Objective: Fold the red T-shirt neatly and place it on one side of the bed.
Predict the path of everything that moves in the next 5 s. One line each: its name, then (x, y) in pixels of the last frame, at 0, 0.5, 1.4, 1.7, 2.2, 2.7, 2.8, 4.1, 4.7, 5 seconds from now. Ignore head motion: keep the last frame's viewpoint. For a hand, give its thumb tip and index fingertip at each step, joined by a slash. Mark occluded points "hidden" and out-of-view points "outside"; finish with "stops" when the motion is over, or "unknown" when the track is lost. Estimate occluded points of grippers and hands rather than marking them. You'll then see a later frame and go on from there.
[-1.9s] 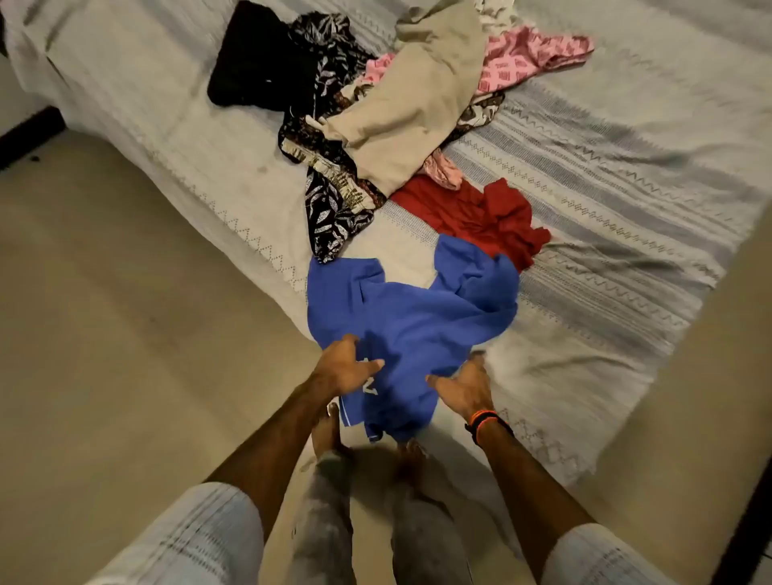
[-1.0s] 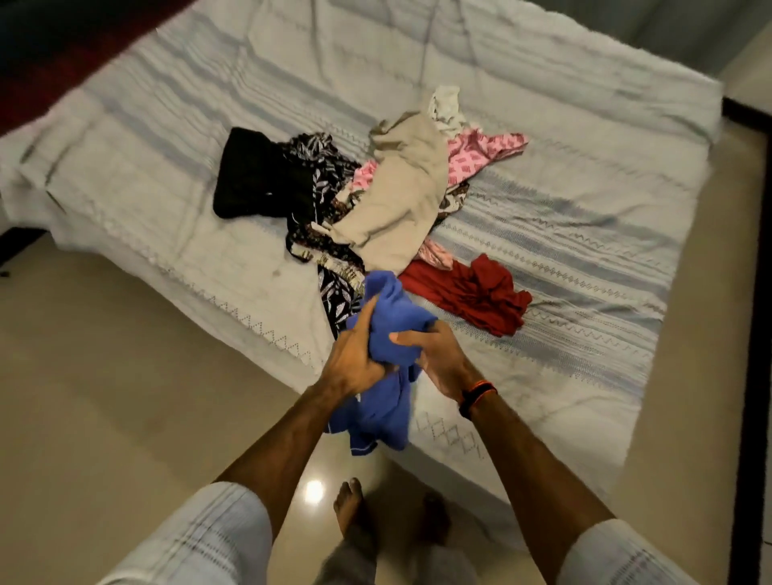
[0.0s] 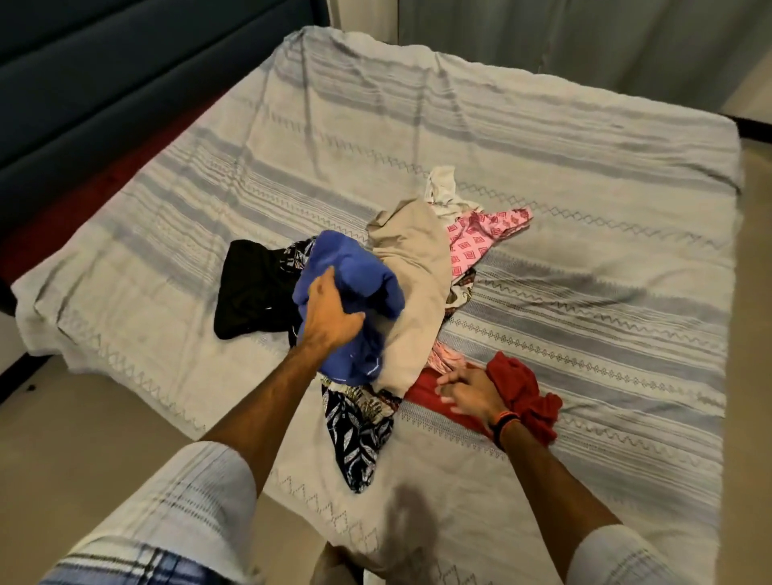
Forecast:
red T-shirt: (513, 392) (504, 394) (384, 293) (353, 272) (385, 296) (379, 308) (378, 308) (246, 299) (228, 330) (228, 330)
blue T-shirt: (356, 296) (329, 311) (329, 311) (281, 317) (317, 299) (317, 299) (317, 299) (254, 251) (246, 267) (246, 267)
black and white leaf-print garment: (357, 434) (357, 434) (357, 434) (357, 434) (357, 434) (357, 434) (357, 434) (357, 434) (361, 407) (358, 401)
beige garment: (413, 277) (413, 277) (413, 277) (413, 277) (413, 277) (407, 241) (402, 239) (302, 229) (300, 268) (300, 268)
pink diamond-print garment: (480, 235) (480, 235) (480, 235) (480, 235) (480, 235) (479, 233) (467, 239) (313, 301) (327, 294) (327, 294)
peach patterned garment: (445, 358) (445, 358) (368, 257) (335, 229) (359, 246) (366, 250) (364, 248) (194, 232) (200, 278) (200, 278)
black garment: (253, 289) (253, 289) (253, 289) (253, 289) (253, 289) (253, 289) (253, 289) (229, 242) (320, 348) (320, 348)
brown and cream patterned garment: (460, 293) (460, 293) (460, 293) (460, 293) (422, 306) (414, 298) (414, 298) (306, 324) (268, 379) (268, 379)
left hand: (367, 311)/(341, 275) (401, 369)/(396, 338) (368, 308)/(365, 282) (328, 283)/(322, 257) (376, 302)/(378, 247) (377, 302)/(373, 257) (376, 301)/(370, 257) (248, 312)/(210, 261) (328, 405)/(316, 391) (338, 389)/(339, 391)
right hand: (442, 395)/(437, 391) (454, 404)/(490, 367) (376, 301)/(379, 286) (358, 288)/(363, 269) (415, 281)/(435, 276) (402, 240)/(439, 237) (386, 246)/(413, 238) (275, 265)/(305, 255) (341, 401)/(365, 380) (335, 395)/(336, 394)

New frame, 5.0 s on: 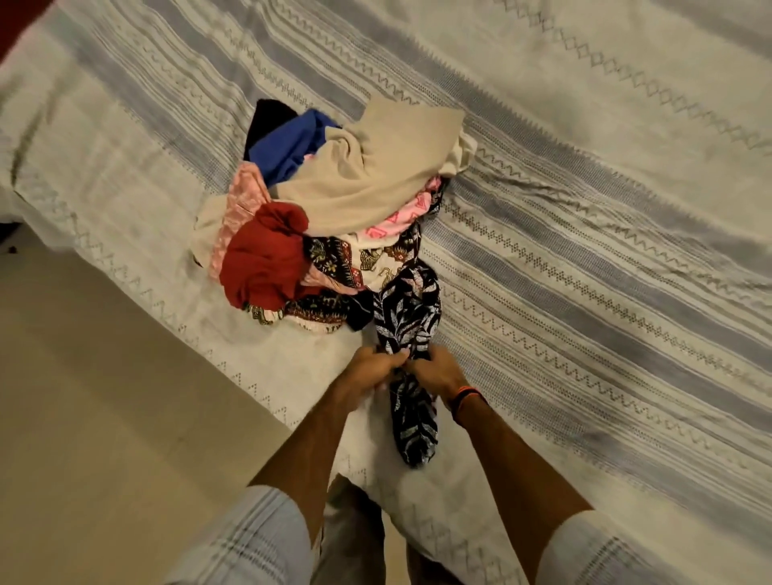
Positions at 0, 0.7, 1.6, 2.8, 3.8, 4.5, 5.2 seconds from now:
red T-shirt: (263, 259) (263, 259) (255, 244) (161, 163) hidden hidden hidden
black and white leaf-print garment: (410, 350) (345, 70) (410, 167) stops
peach patterned garment: (241, 207) (241, 207) (265, 250) (77, 348) (257, 529) hidden hidden
left hand: (408, 354)/(404, 353) (313, 88)/(309, 64) (251, 259)/(232, 235) (110, 68)/(130, 52) unknown
right hand: (403, 362)/(403, 360) (314, 69)/(346, 32) (312, 253)/(309, 240) outside unknown

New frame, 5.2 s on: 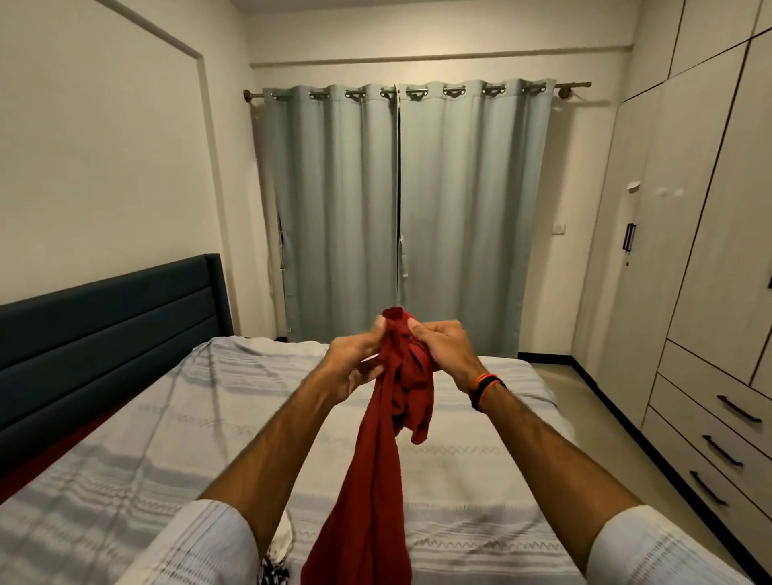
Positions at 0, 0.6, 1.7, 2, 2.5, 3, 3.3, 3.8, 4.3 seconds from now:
red T-shirt: (384, 446) (407, 420) (399, 446) (403, 430) (395, 450) (392, 447) (383, 479) stops
left hand: (388, 323)/(392, 340) (380, 352)/(379, 343) (383, 340)/(387, 338) (380, 342)/(395, 340) (383, 348)/(376, 350) (311, 322)/(304, 334) (322, 329)/(310, 335) (309, 357)/(297, 348) (303, 362)/(312, 373)
right hand: (407, 320)/(413, 350) (442, 324)/(446, 321) (394, 346)/(390, 344) (412, 327)/(413, 327) (421, 327)/(421, 327) (452, 328)/(462, 332) (437, 383)/(450, 374) (443, 365)/(463, 375) (448, 358)/(453, 372)

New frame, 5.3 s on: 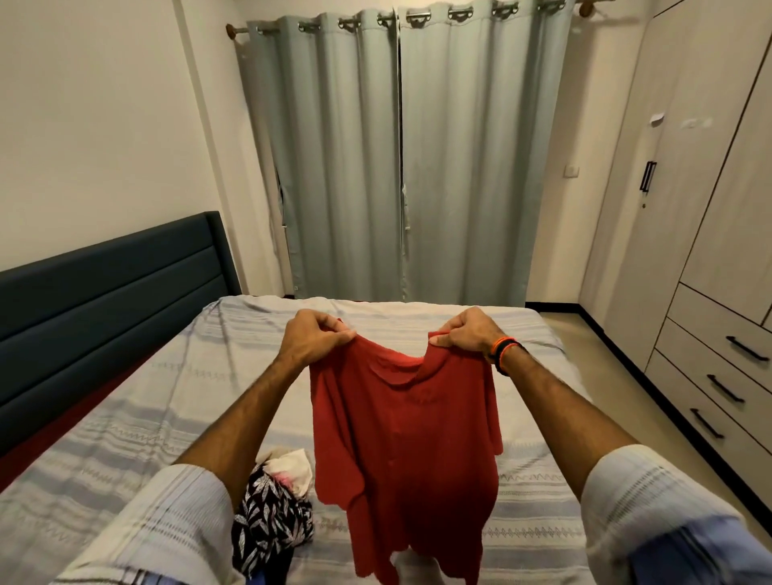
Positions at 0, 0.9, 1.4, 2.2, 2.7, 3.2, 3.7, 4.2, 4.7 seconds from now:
red T-shirt: (410, 446) (398, 416) (399, 444) (388, 459) (389, 448) (400, 454) (389, 448) (358, 432) (341, 432)
left hand: (353, 332)/(347, 333) (334, 324)/(333, 328) (362, 323)/(356, 341) (304, 337)/(284, 338) (369, 333)/(360, 338) (371, 346)/(379, 342) (384, 335)/(378, 335) (378, 326)/(371, 322) (371, 319)/(364, 316)
right hand: (429, 341)/(435, 338) (460, 311)/(462, 308) (410, 317)/(416, 323) (433, 326)/(443, 329) (377, 325)/(386, 335) (372, 338)/(381, 332) (381, 335)/(376, 330) (395, 359)/(391, 342) (385, 368)/(377, 362)

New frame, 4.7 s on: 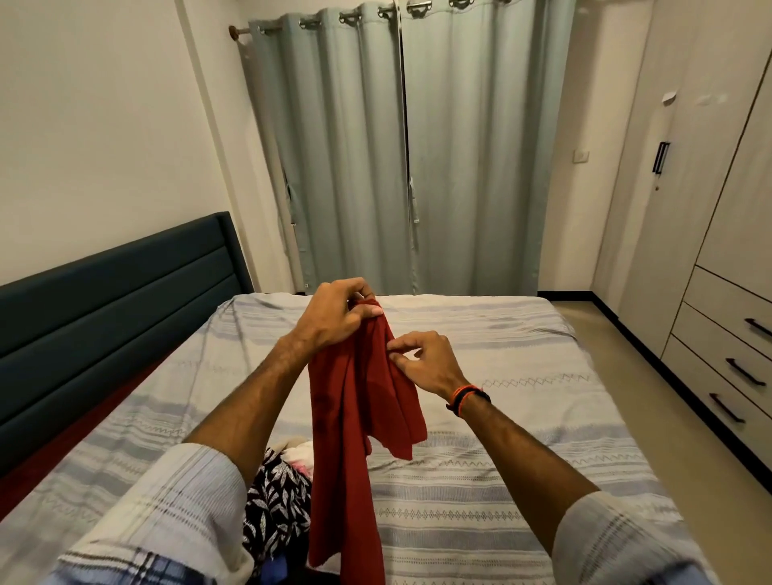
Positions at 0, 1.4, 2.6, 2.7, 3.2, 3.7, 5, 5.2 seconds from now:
red T-shirt: (353, 416) (370, 390) (374, 389) (381, 398) (405, 381) (411, 403) (411, 574) outside
left hand: (378, 307)/(371, 305) (333, 291)/(327, 292) (336, 293)/(342, 292) (335, 296)/(336, 296) (352, 301)/(352, 303) (367, 296)/(366, 298) outside outside
right hand: (394, 355)/(386, 349) (427, 345)/(430, 316) (465, 330)/(445, 336) (465, 324)/(443, 327) (480, 316)/(459, 313) (475, 317)/(466, 320) outside outside

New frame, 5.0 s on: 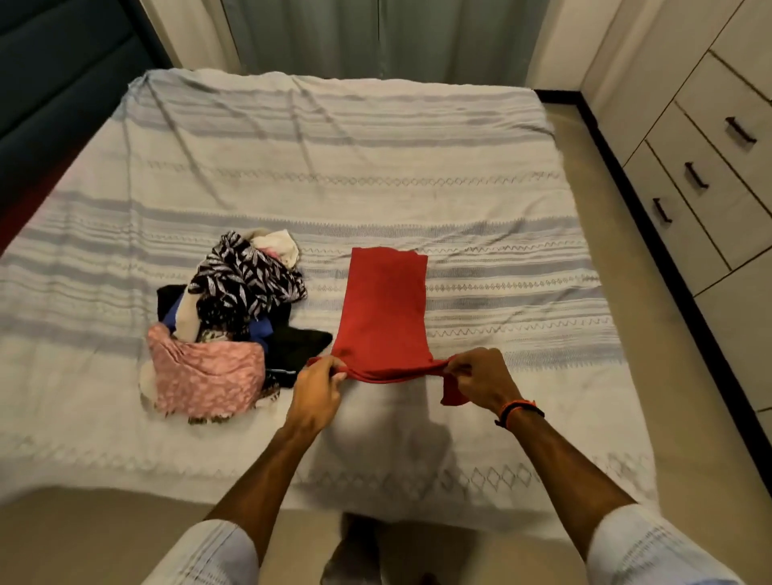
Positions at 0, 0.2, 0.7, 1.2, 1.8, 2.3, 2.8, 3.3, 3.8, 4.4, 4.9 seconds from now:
red T-shirt: (384, 316) (389, 346) (383, 374) (383, 384) (384, 375) (391, 374) (390, 376) (392, 380) (390, 379) (392, 377) (378, 370)
left hand: (337, 376)/(342, 374) (341, 422)/(349, 419) (339, 481)/(347, 468) (378, 496)/(377, 490) (424, 454)/(434, 467) (465, 467)/(457, 469) (470, 477)/(443, 450) (464, 502)/(477, 484) (469, 497)/(466, 468) (446, 495)/(423, 448) (373, 461)/(365, 464)
right hand: (463, 377)/(448, 372) (466, 414)/(450, 408) (442, 475)/(430, 473) (450, 469)/(449, 458) (424, 438)/(426, 439) (455, 443)/(460, 440) (460, 439)/(464, 442) (454, 435)/(463, 428) (454, 448)/(471, 435) (425, 436)/(427, 418) (381, 453)/(389, 440)

